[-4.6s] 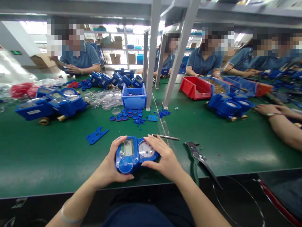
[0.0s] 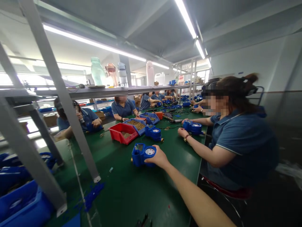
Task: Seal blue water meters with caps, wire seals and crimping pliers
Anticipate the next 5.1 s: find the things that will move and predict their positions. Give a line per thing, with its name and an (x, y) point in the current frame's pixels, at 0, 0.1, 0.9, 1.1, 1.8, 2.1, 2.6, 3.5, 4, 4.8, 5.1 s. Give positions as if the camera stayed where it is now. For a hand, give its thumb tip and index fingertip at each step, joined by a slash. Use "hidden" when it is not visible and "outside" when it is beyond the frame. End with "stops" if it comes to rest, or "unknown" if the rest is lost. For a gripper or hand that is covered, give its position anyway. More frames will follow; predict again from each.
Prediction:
right hand: (147, 162)/(153, 147) (148, 169)/(153, 151) unknown

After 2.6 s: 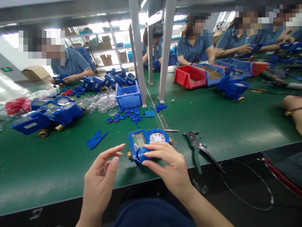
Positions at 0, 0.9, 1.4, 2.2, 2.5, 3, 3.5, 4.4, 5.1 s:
thin metal tool: (170, 131) (170, 131) (170, 131) (170, 131) (170, 131) (170, 131) (166, 130) (146, 144) (158, 141)
left hand: (119, 157)/(119, 148) (136, 147)/(142, 145) (137, 148)/(142, 147) (140, 150)/(142, 145) (134, 145)/(141, 146) (137, 147)/(141, 143) (146, 157)/(140, 144) (150, 157)/(142, 146) (150, 156)/(142, 145)
right hand: (143, 162)/(145, 155) (142, 165)/(144, 157) (142, 164)/(145, 158) (141, 164)/(146, 151) (141, 164)/(150, 158) (140, 163)/(147, 154) (162, 125)/(162, 122) (149, 147)/(139, 143) (142, 152)/(138, 150)

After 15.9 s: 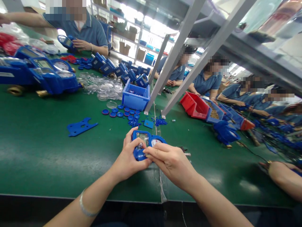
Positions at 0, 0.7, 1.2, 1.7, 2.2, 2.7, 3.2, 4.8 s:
blue water meter: (148, 145) (149, 145) (147, 147) (148, 146) (146, 147) (146, 146) (145, 155) (145, 152)
round blue cap: (140, 153) (142, 154) (142, 155) (142, 155) (142, 157) (141, 155) (139, 168) (138, 162)
thin metal tool: (168, 154) (151, 143) (142, 138) (165, 151) (152, 154) (154, 152) (178, 136) (169, 142)
left hand: (149, 158)/(145, 150) (149, 158)/(146, 150) (151, 159)/(147, 150) (149, 158)/(146, 153) (148, 158)/(145, 153) (147, 157)/(144, 152) (144, 170)/(141, 163) (143, 171)/(140, 154)

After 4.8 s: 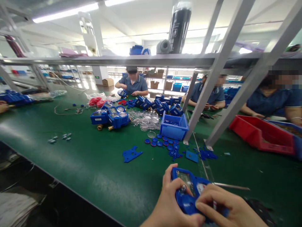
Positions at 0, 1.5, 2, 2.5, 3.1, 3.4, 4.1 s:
blue water meter: (196, 194) (190, 193) (193, 194) stops
round blue cap: (190, 206) (186, 204) (185, 203) (185, 202) (187, 206) stops
green-handled crimping pliers: (262, 211) (262, 211) (262, 211) outside (280, 223) outside (224, 226)
left hand: (200, 222)/(190, 195) (197, 216)/(188, 200) (197, 214)/(188, 199) (195, 211)/(186, 198) (199, 222)/(188, 199) outside/(188, 199) outside/(187, 199)
right hand: (193, 201)/(197, 212) (187, 204)/(196, 207) (205, 182)/(203, 183) outside outside outside outside

